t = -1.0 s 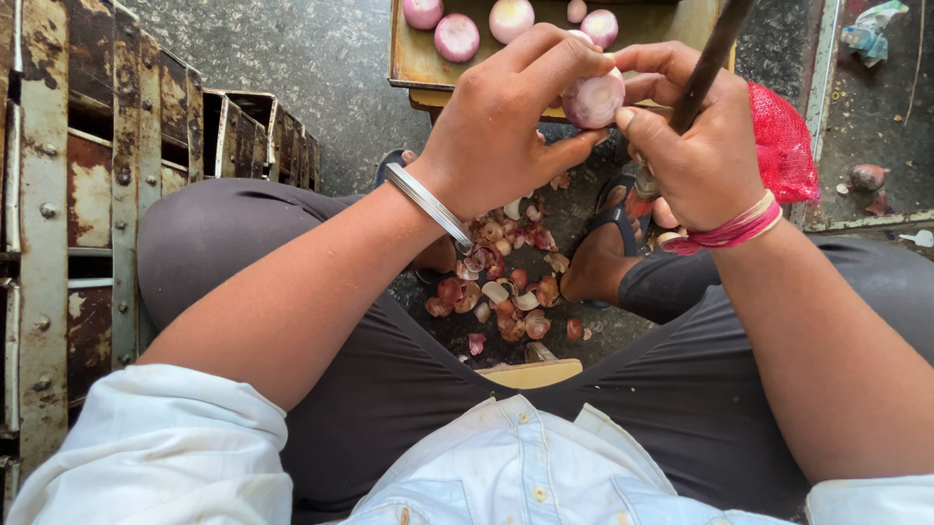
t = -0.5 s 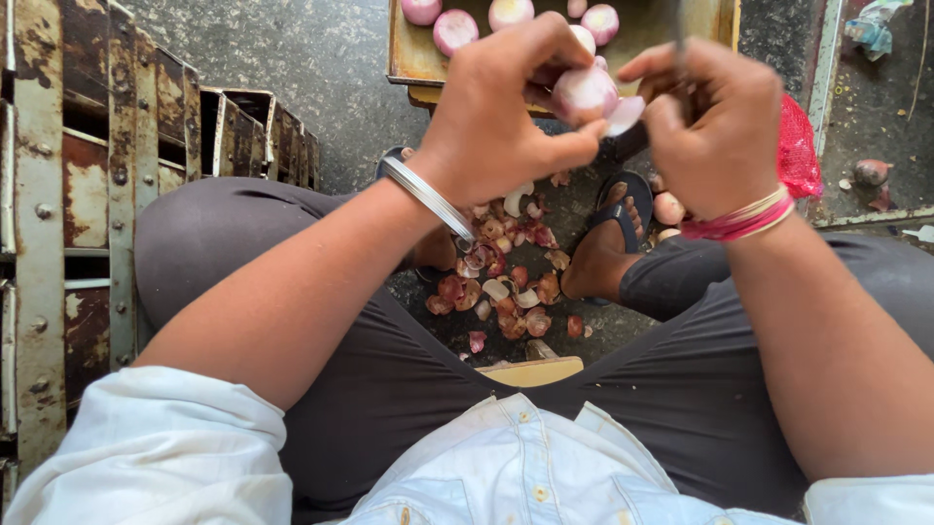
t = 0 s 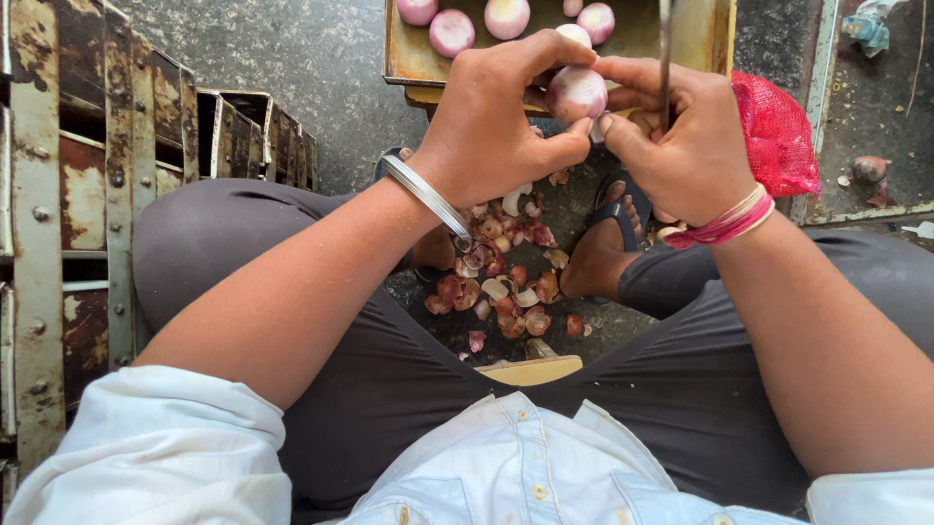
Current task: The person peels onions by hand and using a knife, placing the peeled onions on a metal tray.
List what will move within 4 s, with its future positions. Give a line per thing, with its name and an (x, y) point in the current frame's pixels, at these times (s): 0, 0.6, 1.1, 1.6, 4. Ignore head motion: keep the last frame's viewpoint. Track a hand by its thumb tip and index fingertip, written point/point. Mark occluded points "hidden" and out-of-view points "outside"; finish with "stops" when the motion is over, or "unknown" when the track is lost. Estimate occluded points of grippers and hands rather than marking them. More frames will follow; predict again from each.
pink onion: (576, 95) (584, 108) (566, 77) (583, 105) (581, 76)
long kitchen knife: (665, 70) (609, 61) (630, 52) (626, 61) hidden
left hand: (591, 123)/(590, 56) (589, 125)/(602, 69) (579, 109)/(580, 53) (598, 125)/(598, 54) (587, 164)/(648, 60)
right hand: (604, 122)/(595, 65) (629, 104)/(622, 92) (617, 117)/(599, 97) (608, 121)/(599, 83) unknown

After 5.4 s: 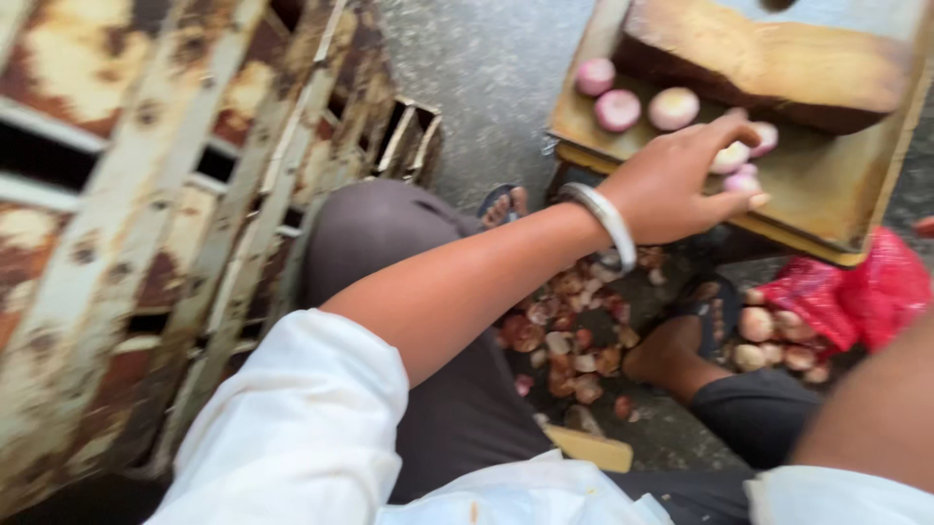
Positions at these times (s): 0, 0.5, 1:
long kitchen knife: hidden (827, 188) (677, 58)
left hand: (753, 200)/(754, 133) (672, 228)/(673, 178) (627, 238)/(616, 200)
right hand: (899, 232)/(906, 239) (848, 100)/(856, 98) (653, 127)/(679, 108)

